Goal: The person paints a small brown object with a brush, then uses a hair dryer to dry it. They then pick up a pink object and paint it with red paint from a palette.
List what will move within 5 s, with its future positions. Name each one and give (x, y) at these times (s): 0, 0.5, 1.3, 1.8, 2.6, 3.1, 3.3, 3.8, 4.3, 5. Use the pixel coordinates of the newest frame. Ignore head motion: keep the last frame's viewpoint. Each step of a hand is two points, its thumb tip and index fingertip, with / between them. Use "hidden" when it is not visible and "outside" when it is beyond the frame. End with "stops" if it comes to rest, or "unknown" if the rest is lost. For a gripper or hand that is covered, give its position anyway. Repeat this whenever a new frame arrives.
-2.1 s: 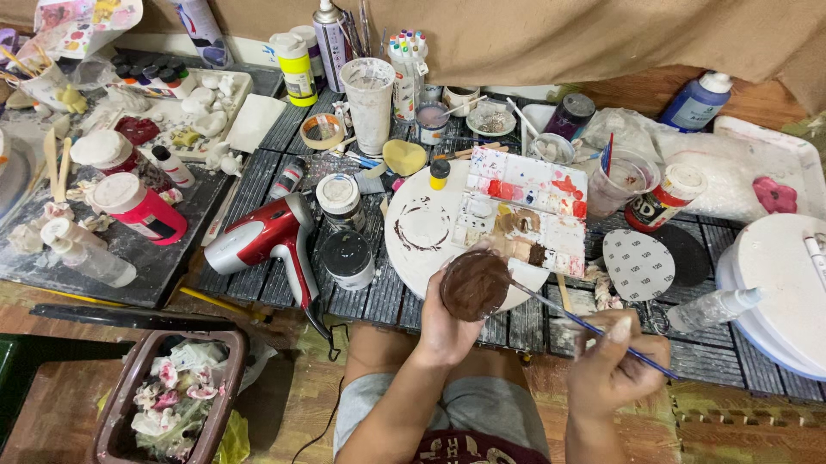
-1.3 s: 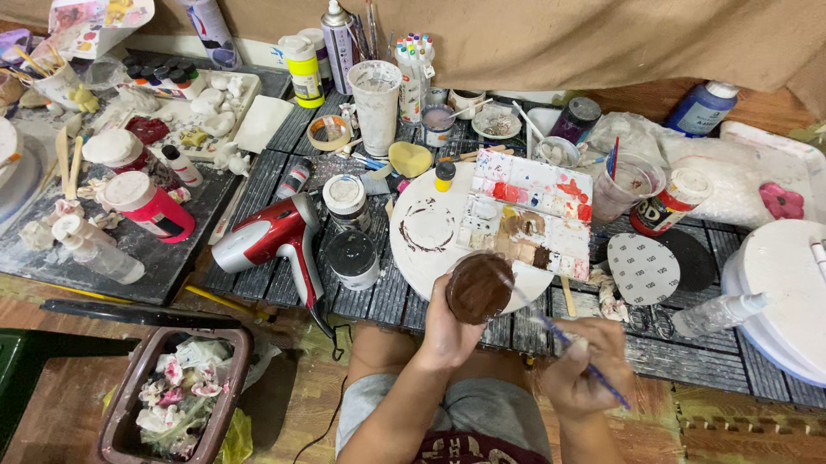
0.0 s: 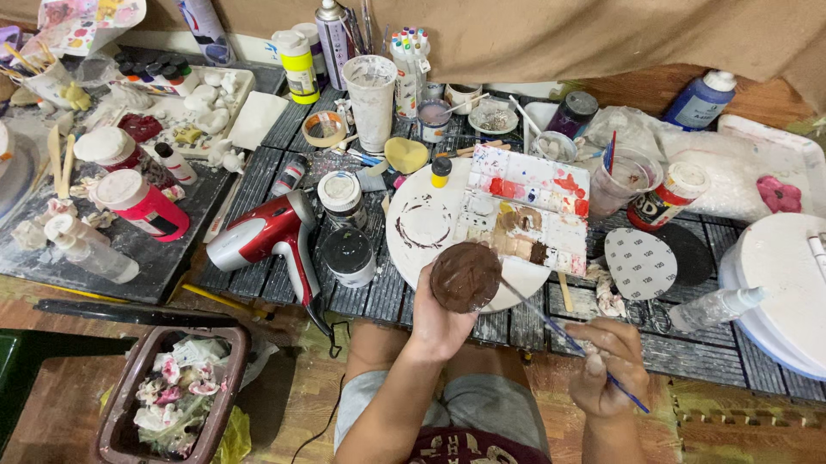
blue-handled paintbrush: (576, 344) (571, 334) (572, 339) (582, 321) (591, 318) (577, 312) (577, 316) (594, 323) (563, 366) (578, 348)
right hand: (588, 344)/(589, 361) (587, 348)/(595, 355) (597, 351)/(591, 367) (614, 332)/(621, 339) (622, 314)/(625, 326) (614, 296)/(610, 311) (617, 302)/(604, 321) (629, 317)/(622, 334) (587, 371)/(593, 366) (616, 346)/(613, 354)

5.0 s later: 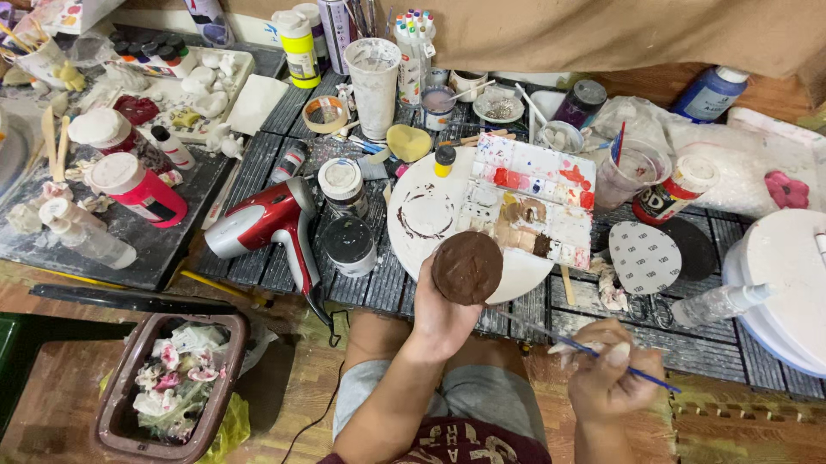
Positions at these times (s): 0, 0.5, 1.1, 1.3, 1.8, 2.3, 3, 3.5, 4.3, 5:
round brown painted disc: (467, 268) (469, 267) (471, 266) (471, 266) (473, 269) (478, 275) (476, 275) (477, 276) (476, 277) (485, 281)
blue-handled paintbrush: (583, 348) (581, 353) (577, 348) (579, 349) (596, 344) (576, 343) (582, 365) (570, 367) (593, 365) (587, 365)
left hand: (438, 255)/(474, 237) (439, 255)/(473, 237) (441, 254)/(474, 234) (441, 253)/(475, 234) (444, 254)/(478, 236) (449, 256)/(486, 242) (445, 256)/(487, 244) (447, 258)/(488, 245) (447, 259)/(487, 246) (458, 259)/(497, 250)
right hand: (624, 348)/(619, 355) (615, 357)/(608, 363) (611, 354)/(602, 363) (610, 349)/(610, 357) (632, 341)/(621, 350) (593, 365)/(596, 351) (601, 375)/(599, 362) (587, 385)/(583, 370) (630, 381)/(621, 372) (610, 382)/(595, 368)

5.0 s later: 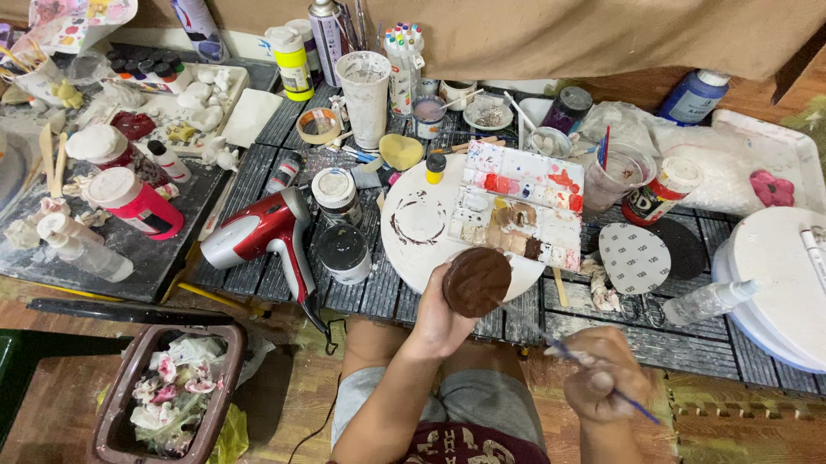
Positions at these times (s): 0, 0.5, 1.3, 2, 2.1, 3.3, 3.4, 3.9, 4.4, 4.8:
blue-handled paintbrush: (576, 361) (551, 355) (562, 333) (572, 306) (575, 296) (568, 275) (562, 259) (566, 250) (547, 339) (553, 345)
left hand: (449, 261)/(487, 252) (447, 262)/(482, 251) (443, 265)/(473, 250) stops
right hand: (598, 376)/(584, 364) (558, 365)/(548, 363) (587, 353)/(586, 343) (618, 299)/(609, 310) (615, 291)/(607, 302) (606, 243)/(604, 271) (590, 227)/(590, 253) (603, 217)/(600, 237) (550, 331)/(564, 337) (557, 338)/(573, 336)

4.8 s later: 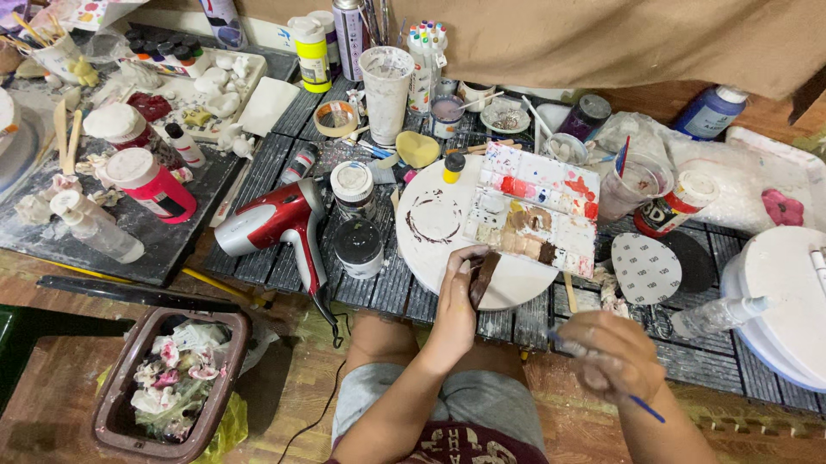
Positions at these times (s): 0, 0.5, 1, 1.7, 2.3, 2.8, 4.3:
round brown painted disc: (483, 278) (484, 281) (485, 283) (482, 285) (473, 287) (436, 280) (316, 303)
blue-handled paintbrush: (574, 349) (580, 342) (590, 352) (611, 340) (588, 368) (674, 352) (560, 264)
left hand: (462, 265)/(486, 252) (462, 266)/(487, 253) (462, 266)/(488, 254) (458, 268)/(486, 252) (444, 267)/(484, 255) (410, 268)/(446, 248) (284, 305)/(305, 267)
right hand: (577, 342)/(597, 341) (599, 352)/(601, 341) (608, 355)/(600, 344) (658, 380)/(635, 354) (589, 374)/(584, 355) (687, 349)/(678, 345) (566, 288)/(574, 282)

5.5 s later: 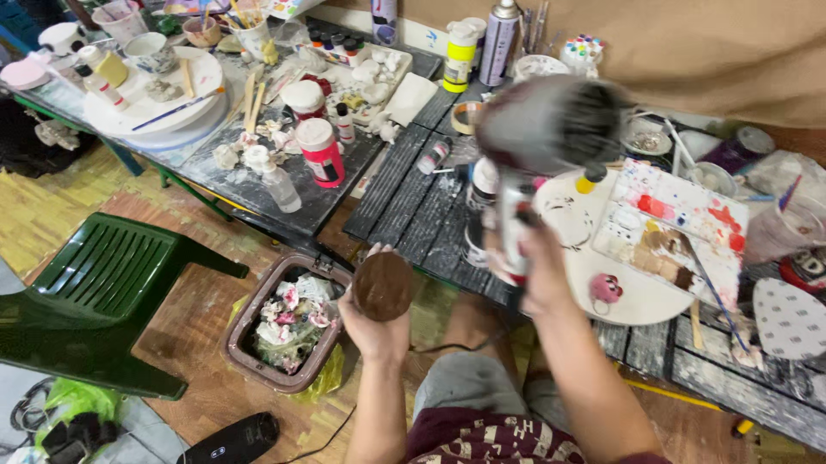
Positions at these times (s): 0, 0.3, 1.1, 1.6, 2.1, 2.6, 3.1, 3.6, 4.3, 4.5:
round brown painted disc: (383, 286) (498, 276) (580, 304) (587, 308) (606, 316) (595, 306) (599, 311) (569, 298) (565, 295) (575, 300)
red and silver hair dryer: (542, 135) (769, 238) (703, 313) (718, 318) (769, 327) (697, 352) (784, 341) (801, 327) (679, 315) (702, 318)
left hand: (352, 285)/(375, 250) (470, 262)/(502, 241) (564, 280)/(605, 272) (571, 279)/(616, 274) (584, 286)/(627, 281) (586, 285)/(629, 282) (575, 283)/(621, 278) (545, 276)/(578, 264) (554, 272)/(592, 265) (555, 273)/(593, 266)
right hand: (519, 231)/(496, 204) (720, 315)/(746, 275) (752, 368)/(807, 339) (769, 375)/outside (799, 385)/outside (764, 391)/(812, 376) (792, 400)/outside (791, 385)/outside (711, 373)/(767, 339) (725, 370)/(783, 348)

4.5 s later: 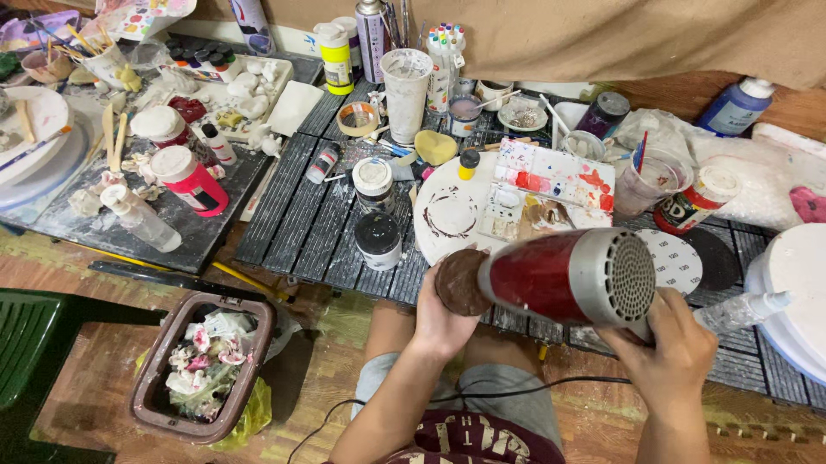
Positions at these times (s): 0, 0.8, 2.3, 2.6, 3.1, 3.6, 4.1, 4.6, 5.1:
round brown painted disc: (462, 282) (465, 280) (455, 275) (461, 280) (464, 277) (442, 269) (450, 274) (460, 272) (463, 271)
red and silver hair dryer: (565, 277) (568, 276) (637, 258) (575, 258) (594, 244) (696, 264) (671, 275) (606, 268) (596, 263)
left hand: (441, 260)/(473, 246) (447, 259)/(476, 240) (427, 258)/(454, 241) (438, 264)/(465, 244) (437, 258)/(468, 244) (417, 253)/(451, 236) (425, 249)/(462, 239) (431, 252)/(451, 231) (436, 255)/(442, 232)
right hand: (591, 321)/(630, 291) (588, 322)/(623, 297) (611, 307)/(641, 294) (584, 307)/(621, 297) (597, 308)/(630, 289) (645, 324)/(667, 316) (622, 334)/(641, 322) (585, 321)/(615, 308) (580, 318)/(621, 301)

